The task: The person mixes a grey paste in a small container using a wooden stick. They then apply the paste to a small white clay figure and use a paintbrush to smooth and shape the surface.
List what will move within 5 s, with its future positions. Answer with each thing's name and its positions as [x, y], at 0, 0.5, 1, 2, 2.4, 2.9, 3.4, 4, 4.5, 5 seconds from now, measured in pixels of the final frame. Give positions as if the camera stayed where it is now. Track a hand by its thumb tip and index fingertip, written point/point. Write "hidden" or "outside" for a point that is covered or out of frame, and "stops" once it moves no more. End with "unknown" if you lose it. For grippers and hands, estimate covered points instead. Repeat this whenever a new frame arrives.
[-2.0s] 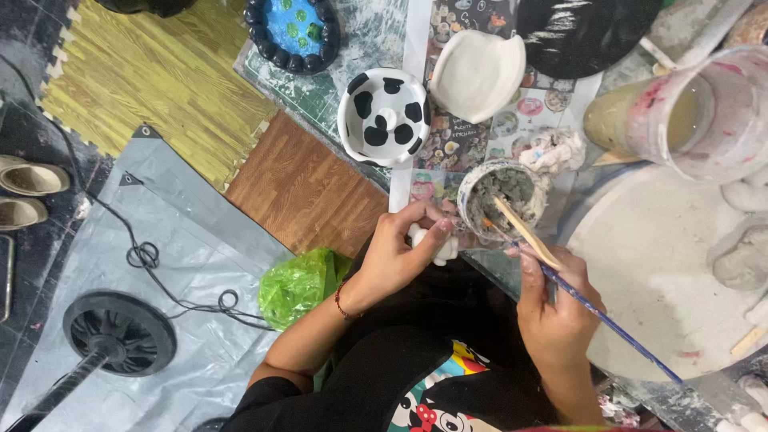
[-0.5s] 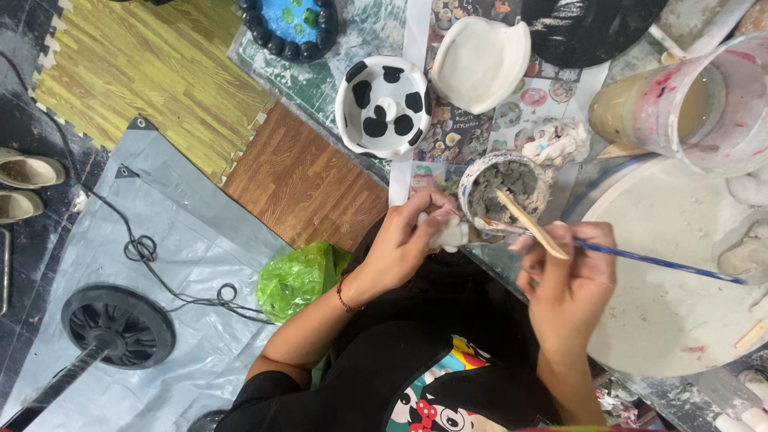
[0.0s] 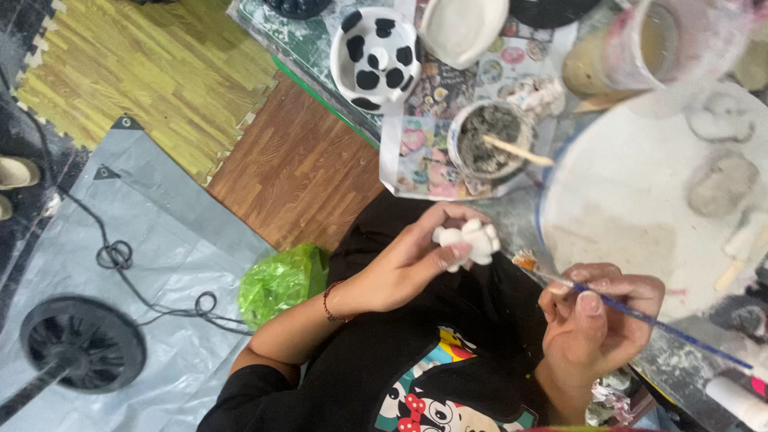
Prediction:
small white clay figure: [469, 241] [561, 304] [684, 348] [700, 360] [694, 361] [685, 367] [680, 358] [688, 373] [683, 375] [680, 375]
blue-handled paintbrush: [630, 312] outside outside outside outside outside outside outside outside outside
left hand: [463, 249]/[481, 222] [555, 328]/[566, 301] [669, 374]/[691, 341] [691, 387]/[714, 355] [687, 389]/[702, 359] [678, 386]/[681, 364] [671, 373]/[682, 346] [681, 380]/[691, 362] [678, 388]/[684, 364] [678, 392]/[685, 357]
right hand: [593, 288]/[601, 287] [692, 412]/[692, 397] outside outside outside outside outside outside outside [629, 424]/[653, 431]

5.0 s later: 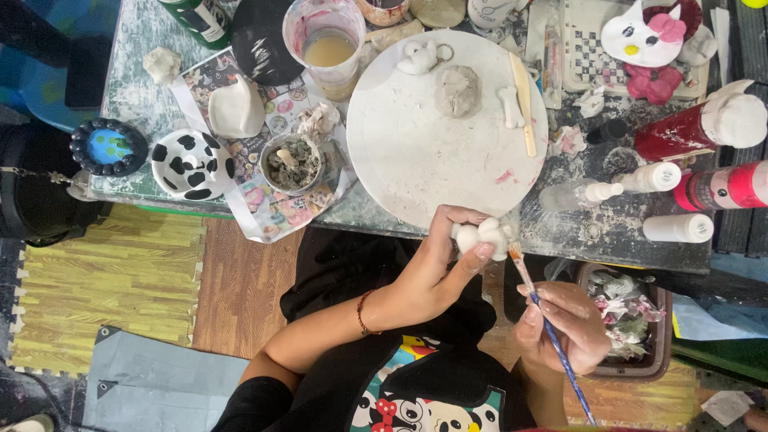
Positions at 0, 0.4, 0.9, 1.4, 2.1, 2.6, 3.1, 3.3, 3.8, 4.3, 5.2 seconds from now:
small white clay figure: [484, 238] [481, 236] [482, 240] [489, 268] [486, 269] [482, 270] [483, 280] [483, 280] [486, 277] [482, 272] [482, 263]
blue-handled paintbrush: [552, 335] [561, 339] [591, 348] [605, 282] [628, 334] [633, 334] [580, 278] [595, 288] [598, 310] [623, 327] [617, 355]
left hand: [486, 251]/[482, 224] [487, 249]/[484, 221] [486, 247]/[485, 227] [495, 254]/[494, 259] [495, 263]/[493, 263] [492, 262]/[490, 261] [493, 275]/[493, 271] [488, 275]/[492, 271] [489, 269]/[492, 267] [486, 259]/[485, 259] [491, 252]/[485, 253]
right hand: [532, 308]/[543, 300] [538, 305]/[555, 300] [563, 313]/[581, 307] [586, 285]/[566, 281] [592, 309]/[587, 296] [590, 310]/[619, 297] [574, 276]/[558, 281] [581, 280]/[570, 283] [582, 302]/[573, 296] [587, 307]/[604, 309] [586, 325]/[586, 310]

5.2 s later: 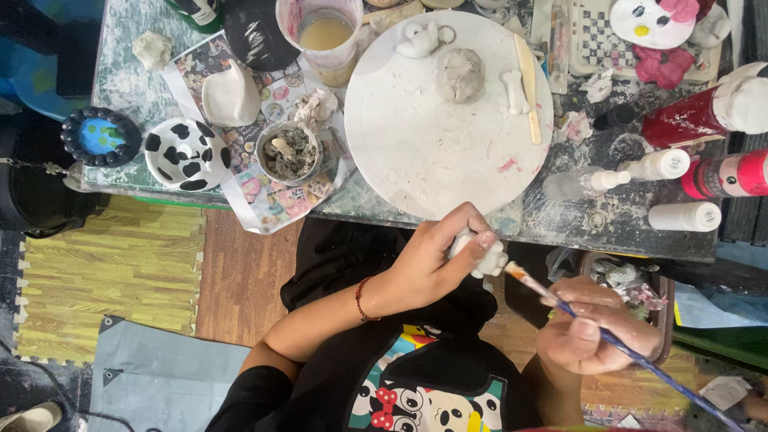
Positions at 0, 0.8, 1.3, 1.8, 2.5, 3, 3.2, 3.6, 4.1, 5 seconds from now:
small white clay figure: [481, 253] [477, 248] [482, 256] [490, 262] [494, 258] [483, 278] [483, 280] [478, 280] [469, 266] hidden
blue-handled paintbrush: [620, 346] [620, 344] [628, 339] [632, 342] [590, 345] [584, 251] [584, 240] [598, 248] [632, 281] [526, 219]
left hand: [490, 241]/[484, 242] [486, 234]/[482, 236] [486, 252]/[483, 249] [493, 259]/[484, 255] [497, 256]/[485, 250] [488, 254]/[484, 261] [488, 256]/[485, 263] [483, 254]/[481, 262] [472, 235]/[468, 245] [419, 165]/[407, 162]
right hand: [588, 315]/[589, 299] [573, 307]/[576, 295] [593, 307]/[597, 294] [594, 308]/[599, 296] [555, 315]/[552, 313] [574, 251]/[559, 260] [568, 241]/[556, 249] [571, 250]/[561, 258] [578, 262]/[578, 262] [539, 206]/[531, 206]

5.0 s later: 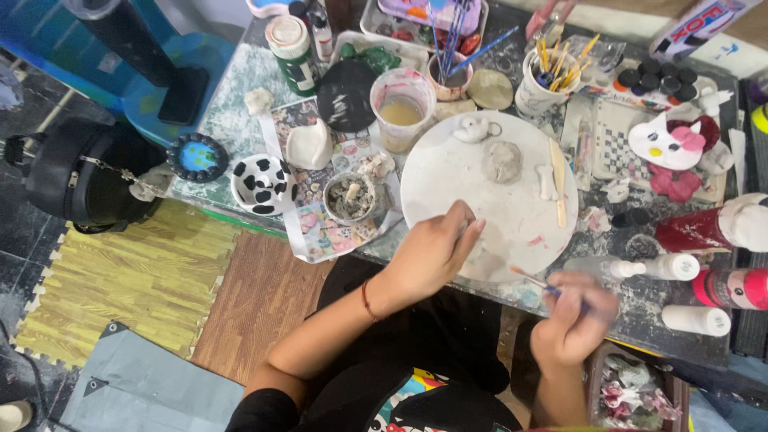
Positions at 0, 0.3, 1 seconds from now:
blue-handled paintbrush: [560, 294] [537, 225] [514, 241]
left hand: [477, 230]/[464, 226] [477, 212]/[462, 207] [505, 145]/[501, 81]
right hand: [572, 287]/[563, 286] [520, 229]/[538, 246] [512, 165]/[554, 113]

